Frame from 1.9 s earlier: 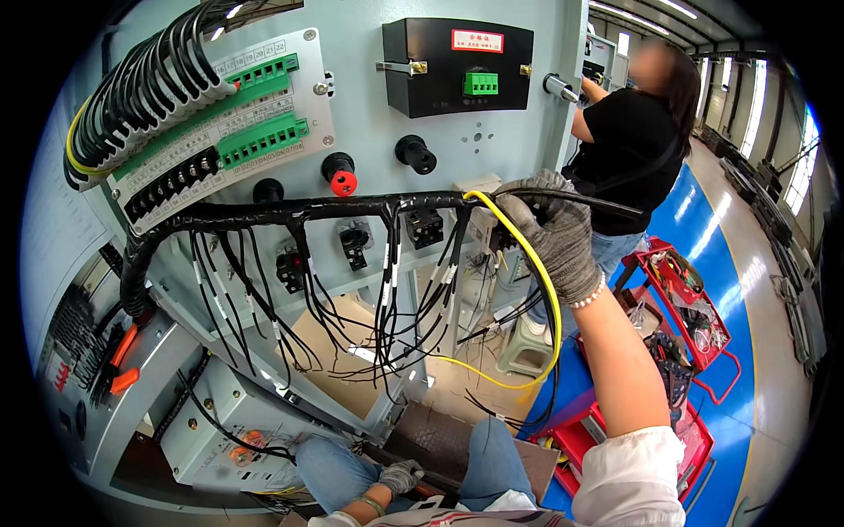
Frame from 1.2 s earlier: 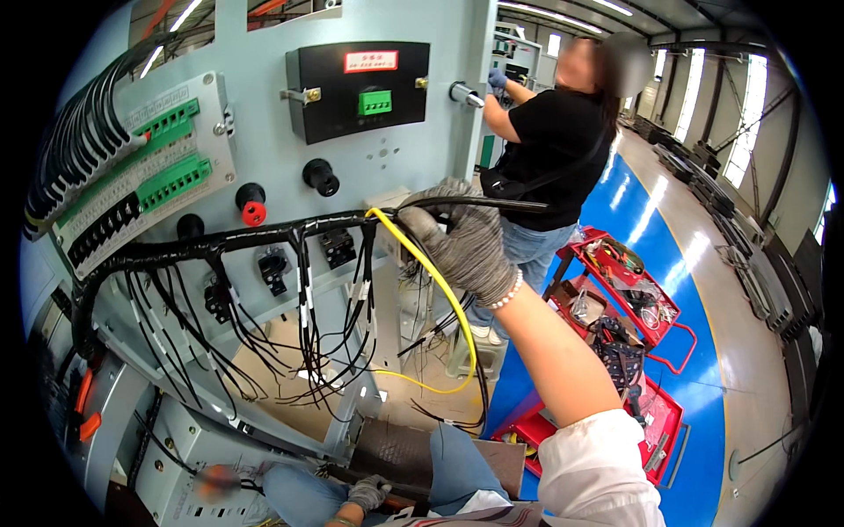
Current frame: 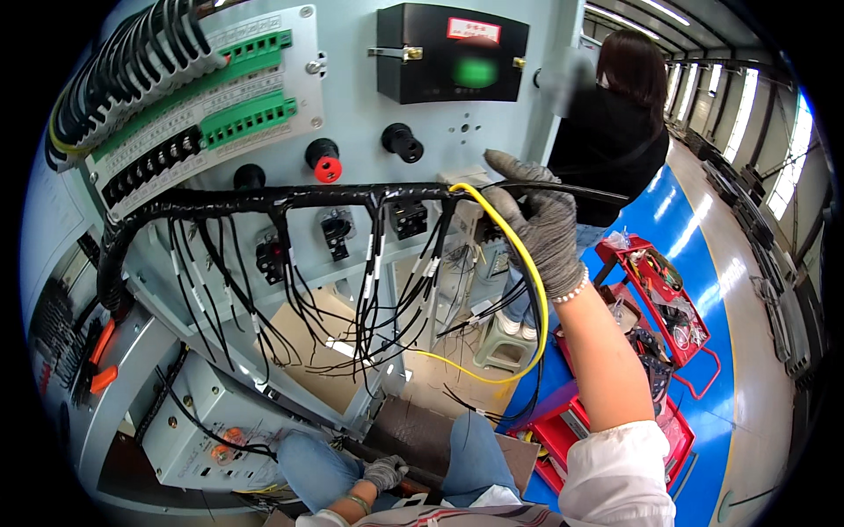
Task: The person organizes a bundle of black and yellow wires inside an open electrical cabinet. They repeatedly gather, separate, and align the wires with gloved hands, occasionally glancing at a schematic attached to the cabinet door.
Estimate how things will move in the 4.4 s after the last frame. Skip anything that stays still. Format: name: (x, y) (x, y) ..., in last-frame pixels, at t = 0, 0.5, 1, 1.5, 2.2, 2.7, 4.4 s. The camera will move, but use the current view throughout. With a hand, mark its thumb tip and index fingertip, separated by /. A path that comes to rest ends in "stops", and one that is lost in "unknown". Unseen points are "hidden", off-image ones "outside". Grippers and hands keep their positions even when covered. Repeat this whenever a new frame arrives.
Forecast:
black wire bundle: (464, 204) (469, 194) (466, 199) (466, 199) (471, 219) (486, 215) (492, 205)
yellow wire: (537, 279) (537, 279) (537, 279) (537, 279) (537, 279) (574, 298) (597, 261)
black spiral cable wrap: (557, 187) (561, 179) (559, 188) (560, 190) (558, 195) (525, 198) (525, 200)
left hand: (407, 469)/(402, 466) (406, 469)/(402, 467) (409, 473)/(406, 470) (438, 382)/(434, 343) (454, 231)/(460, 173) (492, 192)/(463, 181) (486, 161)/(459, 161)
right hand: (487, 194)/(493, 163) (492, 186)/(501, 142) (489, 187)/(490, 161) (487, 189)/(488, 181) (506, 210)/(500, 195) (516, 222)/(514, 221) (525, 235)/(517, 230)

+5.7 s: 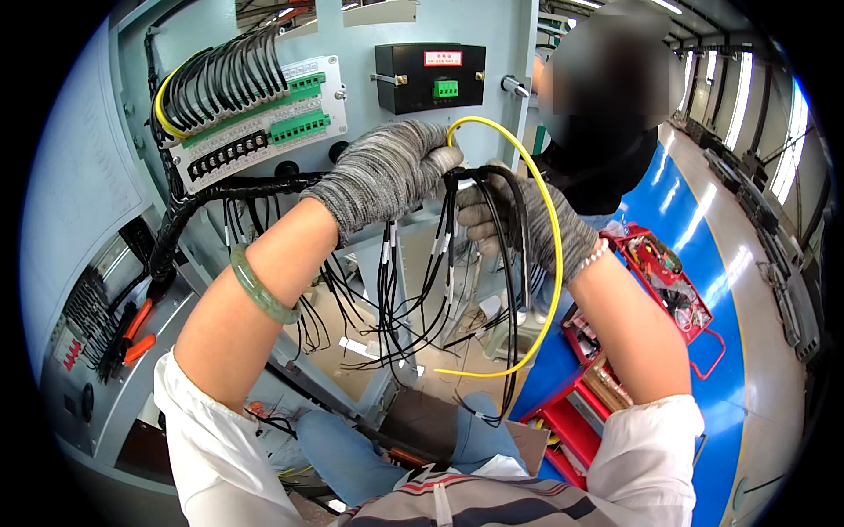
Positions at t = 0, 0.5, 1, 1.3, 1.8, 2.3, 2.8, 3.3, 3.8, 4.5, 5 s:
black wire bundle: (470, 184) (454, 191) (459, 193) (462, 186) (460, 184) (455, 180) (458, 185) (457, 187) (457, 186) (465, 202) (458, 203)
yellow wire: (557, 237) (569, 226) (567, 229) (566, 236) (569, 223) (546, 207) (592, 195) (571, 211) (576, 196) (565, 226) (554, 223)
black spiral cable wrap: (508, 184) (472, 184) (476, 229) (478, 183) (478, 147) (431, 232) (433, 240) (423, 234) (443, 230) (409, 256) (404, 260)
left hand: (459, 156)/(443, 158) (458, 158)/(444, 151) (462, 160)/(448, 154) (458, 159)/(443, 155) (459, 153)/(444, 151) (457, 146)/(448, 143) (454, 148)/(447, 145) (451, 151)/(439, 151) (452, 149)/(438, 149) (477, 192)/(445, 181) (461, 189)/(444, 183)
right hand: (488, 158)/(458, 200) (461, 202)/(473, 216) (486, 170)/(492, 207) (488, 207)/(481, 181) (498, 164)/(479, 118) (420, 342)/(392, 314) (496, 232)/(482, 219) (436, 212)/(431, 220) (467, 218)/(467, 203) (440, 226)/(432, 234) (439, 224)/(432, 229)

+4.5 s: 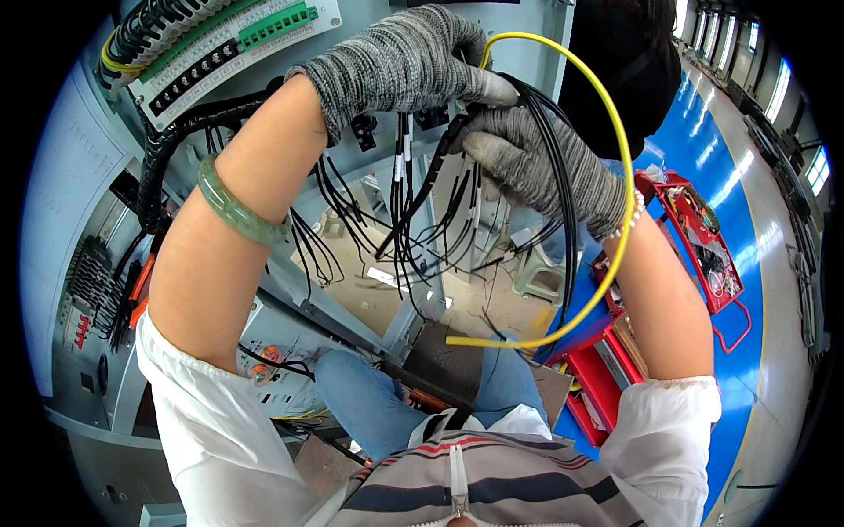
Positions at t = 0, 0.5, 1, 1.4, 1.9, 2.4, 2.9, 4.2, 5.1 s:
black wire bundle: (498, 112) (490, 113) (487, 124) (485, 122) (483, 126) stops
yellow wire: (624, 152) (612, 146) (593, 147) (586, 156) (591, 150) (589, 154) (586, 157) (596, 152) (590, 159)
black spiral cable wrap: (429, 178) (422, 183) (464, 197) (458, 192) stops
left hand: (514, 99)/(472, 88) (494, 95)/(472, 90) (495, 101)/(468, 91) (497, 105)/(464, 91) (489, 101)/(463, 88) (495, 98)/(469, 89) (490, 103)/(454, 91) (497, 103)/(464, 90) (489, 102)/(454, 86)
right hand: (467, 139)/(458, 151) (465, 136)/(457, 146) (486, 195)/(496, 189) (466, 207)/(471, 176) (478, 205)/(477, 202) (482, 203)/(477, 204) (481, 202)/(478, 204) (481, 220)/(475, 207) (479, 220)/(473, 199)

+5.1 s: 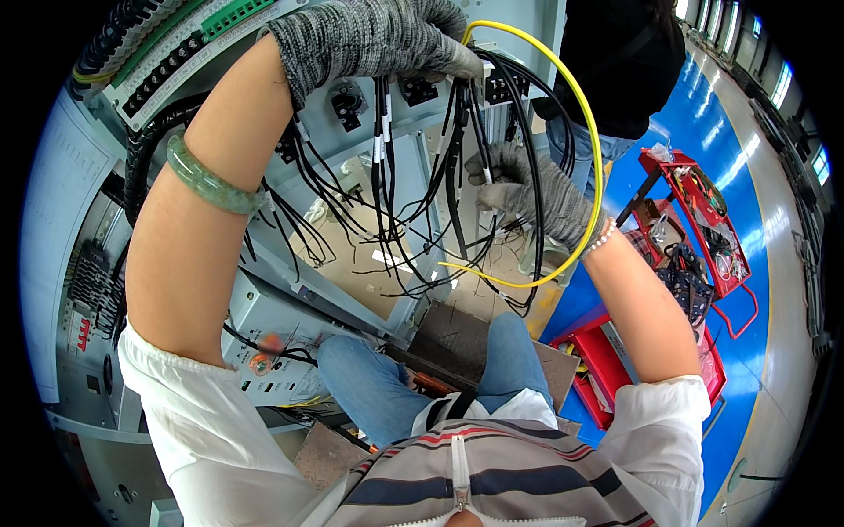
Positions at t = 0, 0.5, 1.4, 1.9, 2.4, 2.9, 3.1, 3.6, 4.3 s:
black wire bundle: (480, 105) (481, 102) (481, 97) (478, 99) (481, 101) (481, 100) (485, 100) (493, 104) (502, 112)
yellow wire: (593, 132) (591, 126) (595, 113) (597, 111) (603, 112) (602, 110) (606, 110) (596, 124) (591, 68)
black spiral cable wrap: (452, 169) (451, 161) (376, 162) (368, 161) (365, 162) (364, 163) (367, 162) hidden hidden
left hand: (481, 72)/(444, 58) (483, 70)/(453, 62) (463, 89)/(459, 66) (461, 89)/(457, 64) (459, 88)/(456, 62) (454, 88)/(457, 65) (456, 88)/(455, 59) (457, 105)/(459, 80) (483, 83)/(479, 77)
right hand: (476, 198)/(471, 176) (483, 175)/(484, 162) (443, 150)/(475, 150) (443, 162)/(471, 150) (462, 162)/(480, 155) (468, 164)/(477, 151) (472, 163)/(479, 159) (486, 175)/(480, 150) (502, 155)/(503, 150)

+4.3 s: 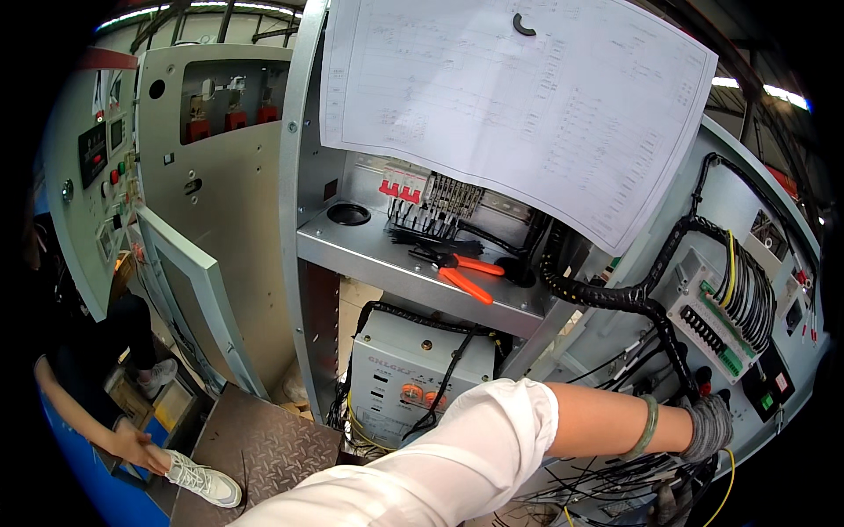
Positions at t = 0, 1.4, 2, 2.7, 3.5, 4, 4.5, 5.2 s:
black wire bundle: (686, 468) (701, 467) (705, 465) (699, 460) stops
yellow wire: (732, 481) (710, 509) stops
left hand: (696, 445)/(698, 439) (478, 521)/(488, 510) (486, 526)/(494, 516) outside (645, 475)/(650, 473) (652, 468)/(650, 471) (651, 468)/(650, 466) (643, 473)/(643, 467)

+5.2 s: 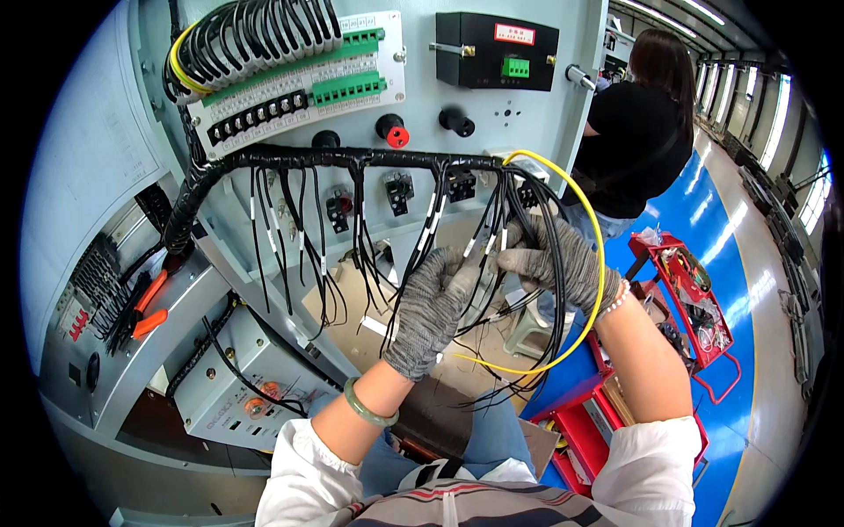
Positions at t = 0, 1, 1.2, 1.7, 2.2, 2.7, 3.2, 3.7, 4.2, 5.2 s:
black wire bundle: (510, 200) (510, 198) (510, 197) (513, 203) (525, 196) (532, 195) (530, 197) (531, 197) (512, 198) (507, 197)
left hand: (471, 266)/(469, 257) (467, 266)/(471, 260) (469, 267)/(472, 260) (478, 304)/(478, 256) (500, 257)/(504, 250) (502, 257)/(507, 250) (503, 256)/(509, 248) (505, 260)/(509, 253) (471, 259)/(476, 256) (472, 259)/(475, 256)
right hand: (498, 257)/(503, 253) (498, 260)/(506, 251) (499, 259)/(507, 251) (500, 255)/(489, 228) (522, 238)/(532, 234) (524, 240)/(529, 228) (517, 244)/(523, 238) (524, 254)/(522, 232) (500, 255)/(501, 248) (497, 257)/(502, 248)

